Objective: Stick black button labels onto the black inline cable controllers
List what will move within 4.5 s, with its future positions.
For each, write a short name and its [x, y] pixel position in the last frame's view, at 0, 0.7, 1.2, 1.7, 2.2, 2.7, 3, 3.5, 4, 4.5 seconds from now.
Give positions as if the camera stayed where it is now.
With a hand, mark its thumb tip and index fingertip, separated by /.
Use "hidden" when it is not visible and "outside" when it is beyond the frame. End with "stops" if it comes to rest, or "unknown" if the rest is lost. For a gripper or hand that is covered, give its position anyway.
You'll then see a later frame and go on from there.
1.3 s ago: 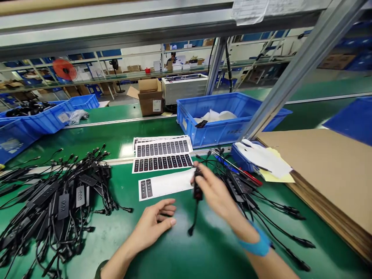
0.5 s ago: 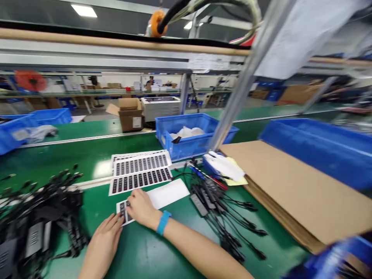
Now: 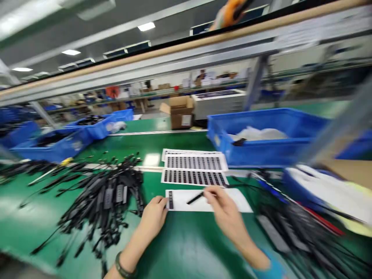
black inline cable controller: hidden [122, 177] [166, 197] [180, 201] [202, 220] [205, 222] stops
black inline cable controller: hidden hidden hidden [158, 195] [193, 201] stops
black button label: [196, 198] [203, 211] [214, 203] [210, 205] [206, 213] [205, 215] stops
left hand: [162, 207]/[168, 200] [130, 176]/[123, 173] [177, 196]/[175, 194] [189, 208]/[186, 199] [208, 234]/[207, 218] [212, 239]/[212, 220] [213, 239]/[213, 220] [212, 239]/[213, 220] [213, 239]/[213, 220] [211, 235]/[212, 220]
right hand: [204, 193]/[201, 196] [213, 206]/[213, 206] [225, 199]/[225, 199] [220, 201]/[220, 201] [210, 207]/[212, 208] [208, 211]/[209, 212] stops

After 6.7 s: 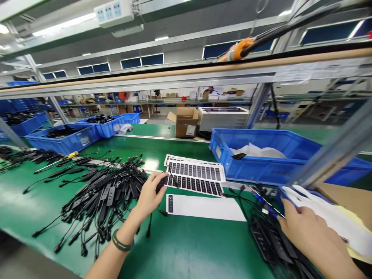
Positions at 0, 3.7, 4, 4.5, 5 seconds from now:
black inline cable controller: [161, 184] [171, 189] [196, 217] [202, 220] [203, 220]
black button label: [170, 204] [233, 208] [212, 214] [205, 227] [205, 227]
left hand: [163, 186]/[167, 174] [173, 191]/[172, 191] [205, 226]/[198, 218] [211, 243]/[207, 219] [211, 240]/[208, 220]
right hand: [279, 209]/[280, 201] [240, 213]/[243, 209] [217, 204]/[218, 206] [204, 213]/[207, 215] [203, 214]/[207, 217]

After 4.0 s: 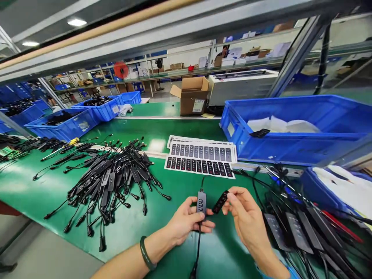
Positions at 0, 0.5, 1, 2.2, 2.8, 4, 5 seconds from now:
black inline cable controller: [201, 205] [208, 213] [209, 213] [210, 215] [210, 215] [205, 213] hidden
black button label: [220, 201] [210, 209] [209, 208] [210, 210] [211, 212] [209, 213] hidden
white sheet full of black labels: [199, 167] [199, 167] [199, 167] [199, 167] [199, 167] [199, 167] [190, 166]
left hand: [211, 215]/[203, 203] [217, 234]/[214, 205] [218, 231]/[214, 206] [217, 231]/[214, 206] [218, 229]/[214, 206] [211, 214]/[212, 219] [174, 159]/[172, 154]
right hand: [227, 192]/[228, 193] [211, 200]/[214, 202] [210, 201]/[213, 204] [211, 202]/[215, 204] [209, 203]/[214, 205] [205, 208]/[200, 195] [215, 171]/[208, 168]

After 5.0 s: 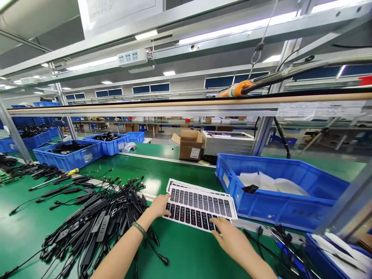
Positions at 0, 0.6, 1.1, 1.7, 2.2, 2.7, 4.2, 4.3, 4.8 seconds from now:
white sheet full of black labels: [191, 217] outside outside outside outside outside outside outside outside
left hand: [174, 206]/[172, 199] outside outside outside outside outside outside outside outside
right hand: [217, 228]/[210, 222] outside outside outside outside outside outside outside outside

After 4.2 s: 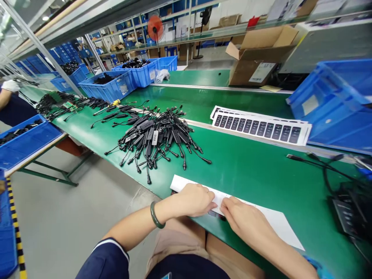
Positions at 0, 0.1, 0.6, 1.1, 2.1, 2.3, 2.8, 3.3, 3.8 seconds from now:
white sheet full of black labels: [231, 209] [232, 209] [224, 205] [223, 203] [220, 198] [218, 197] [219, 200] [224, 200] [220, 201]
left hand: [219, 209]/[210, 200] [225, 213]/[216, 202] [225, 214]/[214, 207] [223, 212]/[214, 207] [241, 212]/[236, 210] [239, 209]/[236, 208] [242, 211]/[237, 208] [254, 229]/[243, 215] [253, 218]/[241, 213]
right hand: [224, 205]/[225, 214] [224, 206]/[225, 215] [239, 215]/[233, 220] [257, 223]/[250, 226] [273, 226]/[259, 224] [272, 224]/[261, 223] [277, 226]/[271, 227] [271, 241]/[267, 237] [277, 221]/[270, 224]

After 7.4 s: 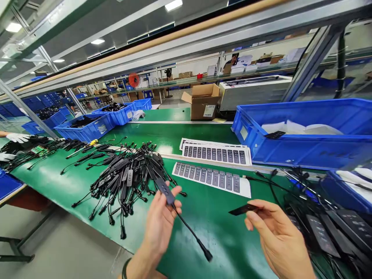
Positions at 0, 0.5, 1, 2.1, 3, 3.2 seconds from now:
black inline cable controller: [165, 191] [218, 247] [217, 248] [220, 251] [217, 247] [219, 252]
black button label: [243, 209] [224, 243] [231, 246] [223, 254] [220, 248] [220, 252]
left hand: [165, 192]/[167, 183] [233, 276]/[223, 235] [233, 275]/[227, 239] outside/[229, 245] [230, 270]/[226, 241] [229, 275]/[226, 245]
right hand: [247, 211]/[248, 204] [220, 228]/[219, 224] [229, 230]/[227, 224] [219, 239]/[217, 234] [215, 233]/[218, 224] [234, 228]/[227, 204]

